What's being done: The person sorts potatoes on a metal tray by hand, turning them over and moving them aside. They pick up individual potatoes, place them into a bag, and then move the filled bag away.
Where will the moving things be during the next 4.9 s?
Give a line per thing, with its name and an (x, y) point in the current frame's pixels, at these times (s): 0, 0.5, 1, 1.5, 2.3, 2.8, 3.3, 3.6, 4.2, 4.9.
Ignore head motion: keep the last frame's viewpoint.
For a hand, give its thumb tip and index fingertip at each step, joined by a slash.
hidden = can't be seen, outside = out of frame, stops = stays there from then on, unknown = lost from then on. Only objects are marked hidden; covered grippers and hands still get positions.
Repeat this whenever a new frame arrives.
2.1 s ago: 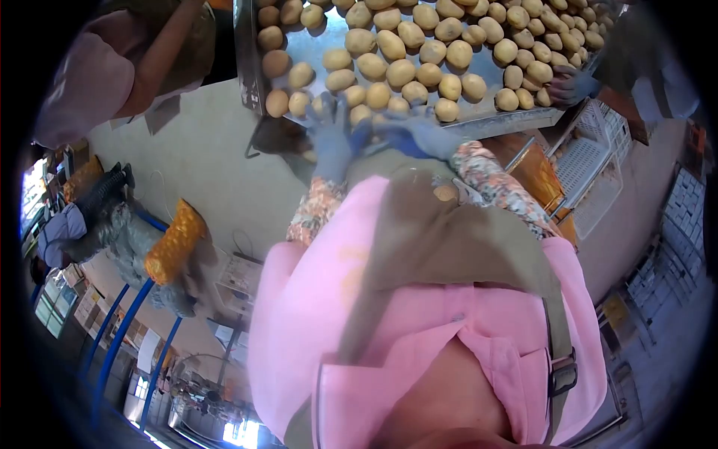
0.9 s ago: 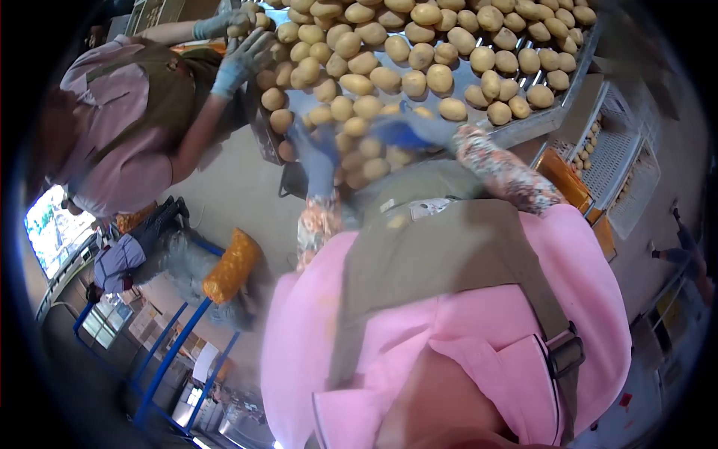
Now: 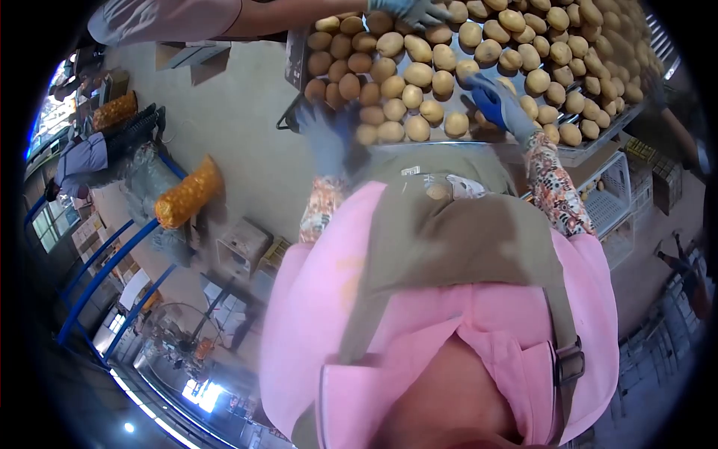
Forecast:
grey-green sack of potatoes on a wire stand: (309, 123) (309, 123) (309, 123) (309, 123) (333, 137) (338, 141) (329, 135) (331, 140) (323, 137) (325, 124)
left hand: (348, 108)/(318, 94) (370, 107)/(353, 90) (359, 130)/(342, 116) (366, 128)/(343, 111) (322, 202)/(312, 204) (323, 162)/(327, 172) (339, 175)/(335, 167) (326, 168)/(332, 178) (324, 162)/(317, 165) (412, 98)/(401, 66)
right hand: (471, 97)/(463, 78) (414, 130)/(409, 124) (472, 128)/(465, 112) (458, 102)/(451, 91) (464, 76)/(464, 54) (404, 105)/(397, 91) (390, 138)/(396, 116) (452, 103)/(448, 87) (391, 122)/(372, 121) (432, 114)/(417, 106)

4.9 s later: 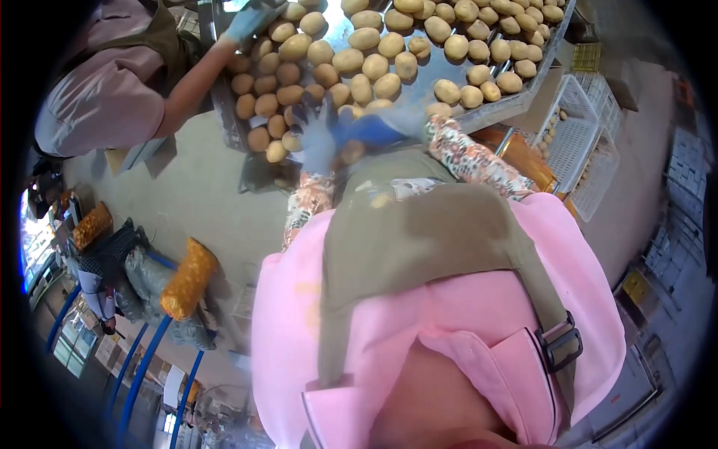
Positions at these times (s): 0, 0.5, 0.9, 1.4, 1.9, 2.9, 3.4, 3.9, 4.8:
blemished oval potato: hidden hidden (438, 82) (438, 82) (438, 82) (479, 100) (502, 112) hidden hidden
left hand: (345, 118)/(322, 93) (312, 166)/(280, 155) (348, 153)/(327, 129) (300, 121)/(276, 107) (322, 163)/(296, 153) (328, 156)/(302, 139) (313, 168)/(294, 159) (383, 129)/(372, 106) (259, 107)/(230, 103)
right hand: (366, 126)/(350, 124) (422, 120)/(413, 105) (397, 106)/(385, 90) (366, 109)/(363, 85) (448, 93)/(451, 77) (419, 101)/(410, 79) (489, 122)/(499, 97) (423, 109)/(416, 97) (401, 106)/(400, 109)

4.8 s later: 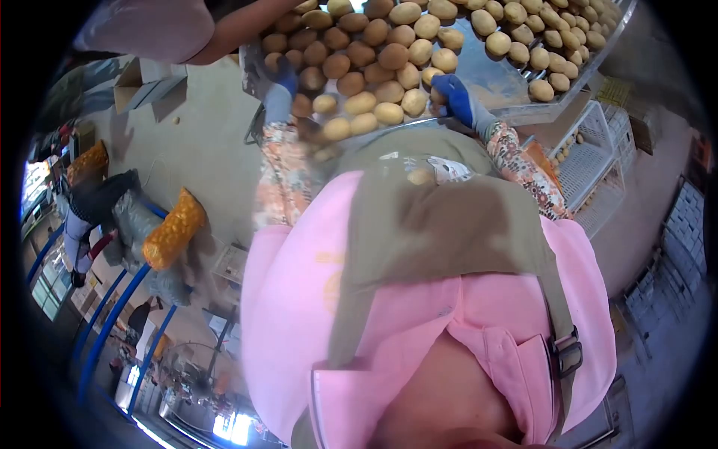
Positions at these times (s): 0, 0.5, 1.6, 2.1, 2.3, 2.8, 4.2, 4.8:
oval yellow potato: (439, 95) (457, 82) hidden hidden hidden hidden hidden hidden
left hand: (289, 54)/(258, 46) (348, 127)/(315, 102) (343, 113)/(325, 92) (365, 97)/(349, 68) (344, 127)/(318, 103) (367, 110)/(347, 87) (311, 176)/(312, 183) (310, 178)/(312, 184)
right hand: (434, 86)/(430, 89) (466, 77)/(439, 70) (521, 160)/(530, 151) (419, 103)/(403, 91) (464, 102)/(456, 83) (398, 78)/(381, 62) (397, 123)/(390, 93) (386, 87)/(362, 75)

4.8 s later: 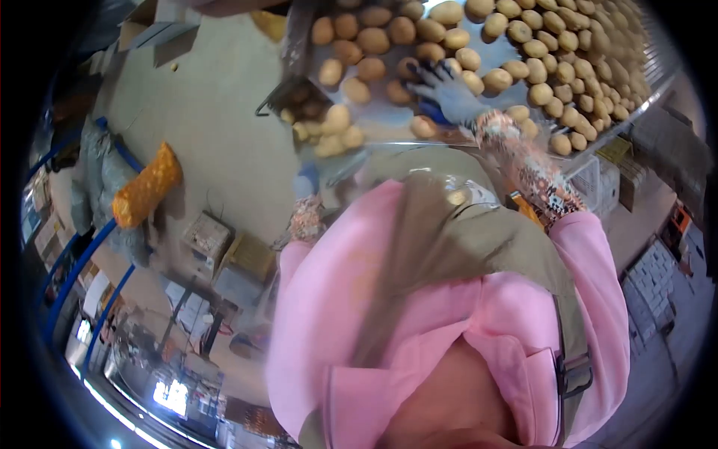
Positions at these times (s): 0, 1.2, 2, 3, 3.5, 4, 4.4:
grey-green sack of potatoes on a wire stand: (314, 126) (313, 127) (210, 139) stops
left hand: (311, 163)/(310, 170) (298, 169)/(296, 175) (337, 98)/(306, 81) (340, 219)/(344, 216) unknown
right hand: (428, 100)/(410, 81) (499, 129)/(500, 105) (491, 128)/(493, 112) (439, 124)/(431, 103) (327, 129)/(306, 108) (323, 105)/(312, 80) (330, 104)/(319, 82)

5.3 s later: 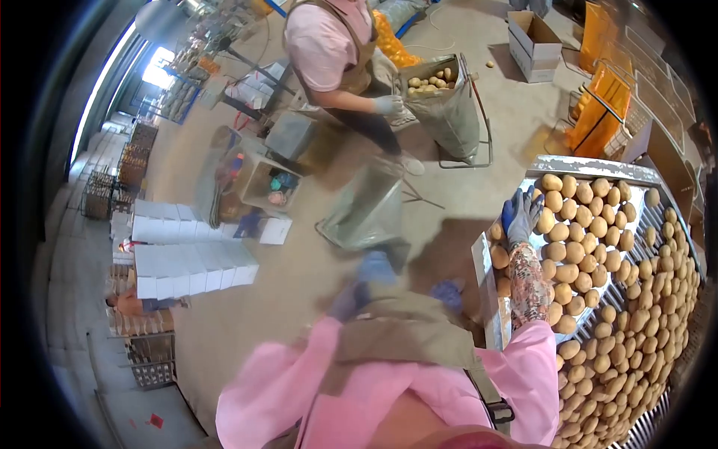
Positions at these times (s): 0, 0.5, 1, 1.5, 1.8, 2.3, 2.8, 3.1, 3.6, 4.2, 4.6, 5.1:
empty grey-green sack on a wire stand: (365, 211) (429, 213) (458, 204) (470, 204) (479, 202) (491, 195) (476, 194) (473, 198) (497, 196) (507, 188) (489, 196) (481, 201)
right hand: (508, 202)/(520, 190) (508, 207)/(520, 195) (510, 207)/(519, 195) (511, 209)/(518, 198) (512, 207)/(520, 197) (502, 208)/(509, 200) (536, 344)/(549, 337) (557, 311)/(563, 306) (619, 261)/(622, 260) (519, 328)/(537, 321) (501, 334)/(521, 327) (509, 330)/(525, 318)

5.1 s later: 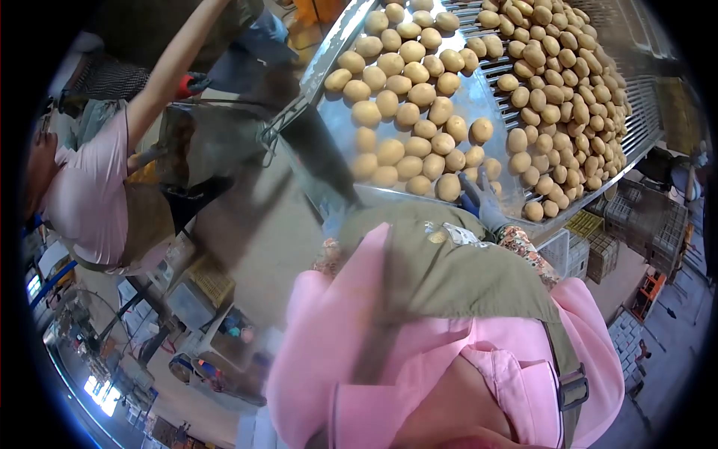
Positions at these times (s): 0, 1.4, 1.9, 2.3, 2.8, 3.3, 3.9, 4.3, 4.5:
empty grey-green sack on a wire stand: (319, 166) (399, 170) (399, 170) (399, 170) (399, 170) (354, 187) (314, 164) (318, 160) (321, 175)
left hand: (350, 216)/(342, 203) (377, 175)/(382, 150) (408, 183)/(410, 160) (390, 202)/(377, 183) (417, 204)/(412, 181) (357, 213)/(340, 199) (343, 209)/(339, 199) (356, 214)/(352, 202) (351, 220)/(347, 204)
right hand: (465, 198)/(462, 175) (474, 177)/(471, 168) (547, 158)/(535, 147) (546, 171)/(535, 155) (508, 91)/(522, 71) (493, 178)/(491, 159) (487, 196)/(487, 179) (484, 196)/(484, 183) (481, 194)/(477, 181)

